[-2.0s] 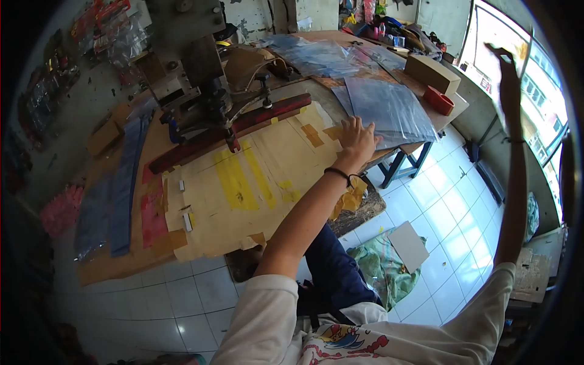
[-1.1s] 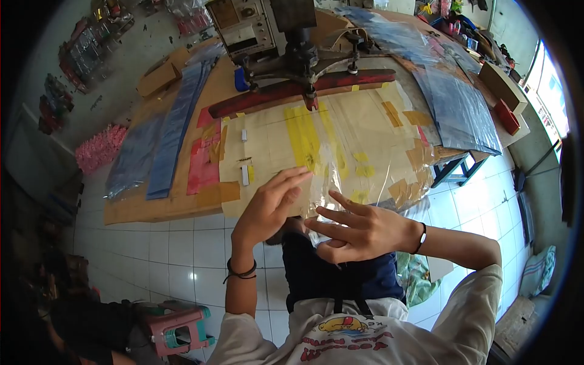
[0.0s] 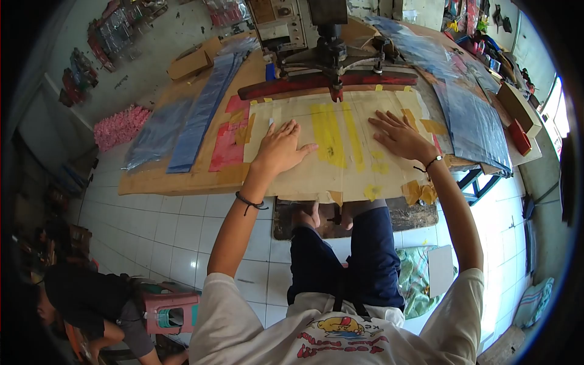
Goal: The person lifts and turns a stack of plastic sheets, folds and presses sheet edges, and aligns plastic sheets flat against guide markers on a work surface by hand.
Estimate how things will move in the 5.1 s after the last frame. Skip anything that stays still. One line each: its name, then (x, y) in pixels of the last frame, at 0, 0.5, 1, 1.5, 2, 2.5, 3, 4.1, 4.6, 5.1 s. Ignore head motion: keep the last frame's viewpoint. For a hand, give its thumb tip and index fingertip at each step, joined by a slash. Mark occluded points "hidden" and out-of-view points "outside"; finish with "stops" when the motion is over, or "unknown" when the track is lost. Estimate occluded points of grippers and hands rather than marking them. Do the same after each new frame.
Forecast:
left hand: (314, 147)/(293, 122) (306, 140)/(287, 119) (306, 139)/(286, 117) (307, 140)/(288, 117) (304, 136)/(285, 116) (304, 133)/(284, 112) unknown
right hand: (377, 137)/(373, 120) (372, 130)/(368, 115) (371, 132)/(373, 113) (370, 131)/(372, 112) (373, 126)/(373, 111) (372, 126)/(374, 111) (373, 126)/(374, 112) (374, 122)/(375, 112) (376, 121)/(376, 112) (380, 115)/(381, 111)

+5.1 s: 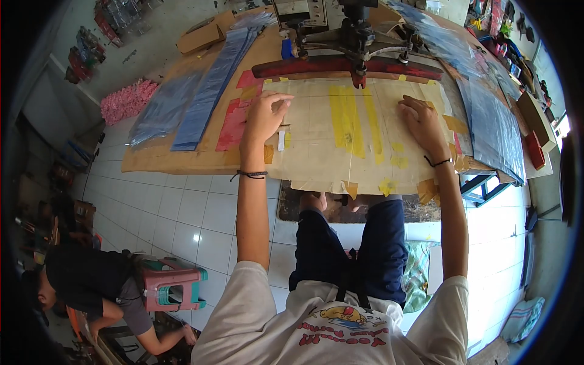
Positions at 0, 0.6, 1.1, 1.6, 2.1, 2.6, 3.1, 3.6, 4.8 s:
clear plastic sheet: (351, 139) (351, 139) (352, 135) (351, 134) (351, 137) (353, 138) (351, 137) (351, 137) (357, 157)
left hand: (286, 99)/(288, 94) (289, 108)/(291, 103) (289, 163)/(285, 146) (287, 166)/(282, 146) (287, 165)/(281, 146) (287, 166)/(283, 146) (292, 124)/(289, 108) (294, 126)/(289, 112) (331, 123)/(334, 112)
right hand: (404, 108)/(404, 103) (409, 105)/(410, 111) (406, 107)/(408, 111) (404, 111)/(406, 113) (404, 111)/(406, 113) (405, 112)/(407, 114) (399, 118)/(397, 109) (372, 124)/(367, 104) (402, 144)/(394, 112)

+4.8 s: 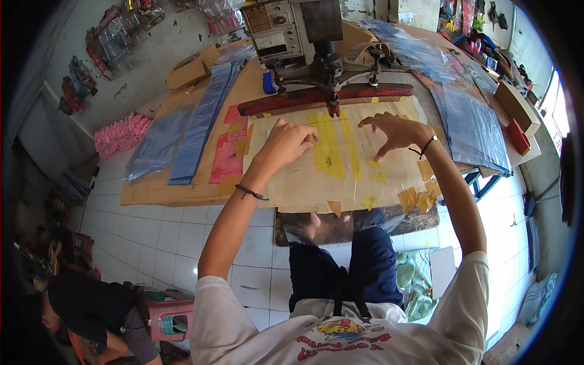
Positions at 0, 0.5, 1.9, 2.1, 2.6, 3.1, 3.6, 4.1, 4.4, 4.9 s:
clear plastic sheet: (338, 178) (335, 188) (332, 162) (331, 161) (330, 163) (330, 164) (332, 164) (332, 162) (330, 162) (327, 160)
left hand: (311, 150)/(313, 140) (325, 166)/(325, 146) (306, 133)/(289, 118) (306, 132)/(288, 118) (300, 127)/(282, 111) (296, 127)/(278, 112) (276, 129)/(276, 118) (280, 134)/(277, 132) (273, 158)/(268, 142) (265, 163)/(263, 153)
right hand: (379, 161)/(368, 132) (346, 173)/(342, 149) (348, 124)/(350, 111) (347, 122)/(349, 110) (349, 118)/(350, 109) (347, 119)/(348, 109) (358, 121)/(357, 116) (357, 134)/(365, 137) (354, 143)/(360, 141) (394, 156)/(394, 147)

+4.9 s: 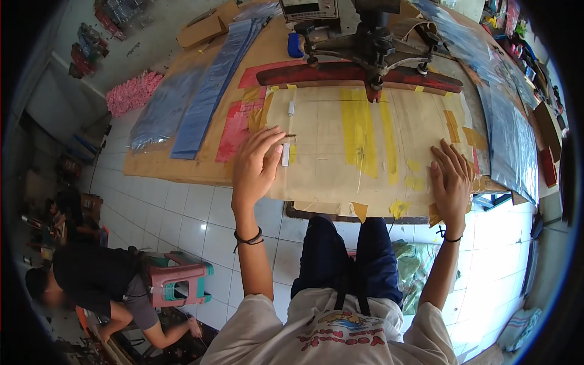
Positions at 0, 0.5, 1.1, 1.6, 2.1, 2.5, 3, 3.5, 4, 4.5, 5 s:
clear plastic sheet: (360, 153) (365, 151) (368, 150) (365, 152) (363, 152) (363, 154) (365, 155) (365, 156) (385, 190) (391, 184) (395, 186)
left hand: (283, 147)/(282, 134) (292, 157)/(287, 137) (291, 157)/(289, 136) (294, 157)/(289, 137) (293, 157)/(287, 138) (292, 157)/(287, 138) (289, 157)/(286, 138) (291, 159)/(287, 139) (344, 182)/(343, 157) (350, 146)/(344, 132) (355, 130)/(357, 121)
right hand: (437, 163)/(438, 151) (441, 164)/(439, 155) (445, 165)/(439, 161) (444, 164)/(439, 162) (444, 163)/(440, 162) (443, 164)/(439, 163) (392, 154)/(398, 131) (395, 169)/(397, 143) (427, 143)/(432, 125) (427, 157)/(433, 142) (444, 138)/(442, 138)

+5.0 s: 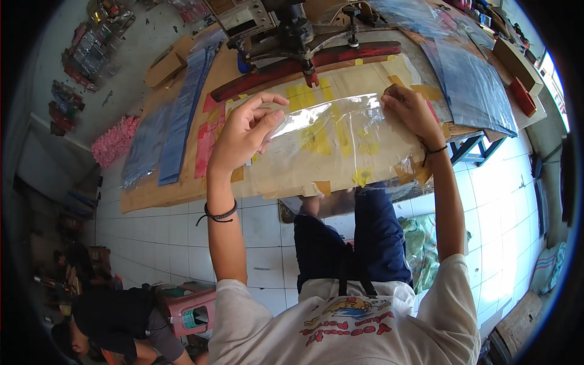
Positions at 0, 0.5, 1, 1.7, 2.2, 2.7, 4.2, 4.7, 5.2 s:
clear plastic sheet: (345, 153) (346, 154) (362, 157) (104, 140) (147, 144) (146, 144) hidden hidden hidden
clear plastic sheet: hidden hidden hidden hidden hidden (454, 76) (470, 87) (482, 80) (516, 75)
left hand: (282, 114)/(286, 107) (276, 126)/(282, 114) (317, 140)/(320, 133) (64, 141)/(63, 131) (135, 170)/(135, 167) (145, 161)/(142, 158) (392, 163)/(405, 139) (484, 126)/(478, 94) (482, 126)/(473, 96)
right hand: (384, 98)/(385, 100) (392, 89)/(389, 98) (393, 96)/(391, 105) (389, 98)/(390, 101) (389, 97)/(390, 101) (397, 96)/(398, 96) (471, 95)/(475, 95) (496, 77)/(496, 75) unknown

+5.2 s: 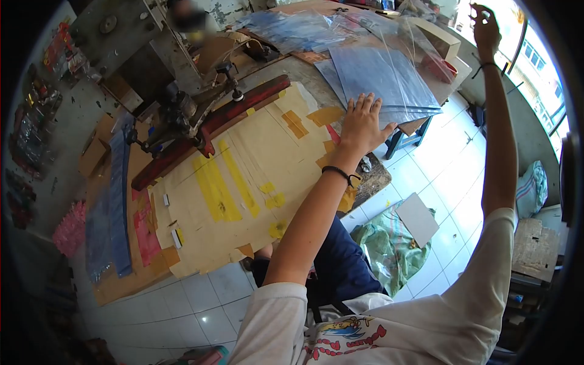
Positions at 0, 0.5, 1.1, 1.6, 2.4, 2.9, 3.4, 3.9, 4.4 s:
clear plastic sheet: (422, 53) (506, 59) (261, 228) (244, 265) (222, 224) (220, 216) (222, 211) (220, 212) (223, 207)
left hand: (394, 125)/(377, 97) (398, 123)/(381, 98) (236, 224)/(253, 201) (260, 303)/(234, 265) (205, 215)/(178, 199) (194, 204)/(175, 190) (194, 196)/(171, 183) (188, 196)/(172, 182) (187, 188)/(169, 175)

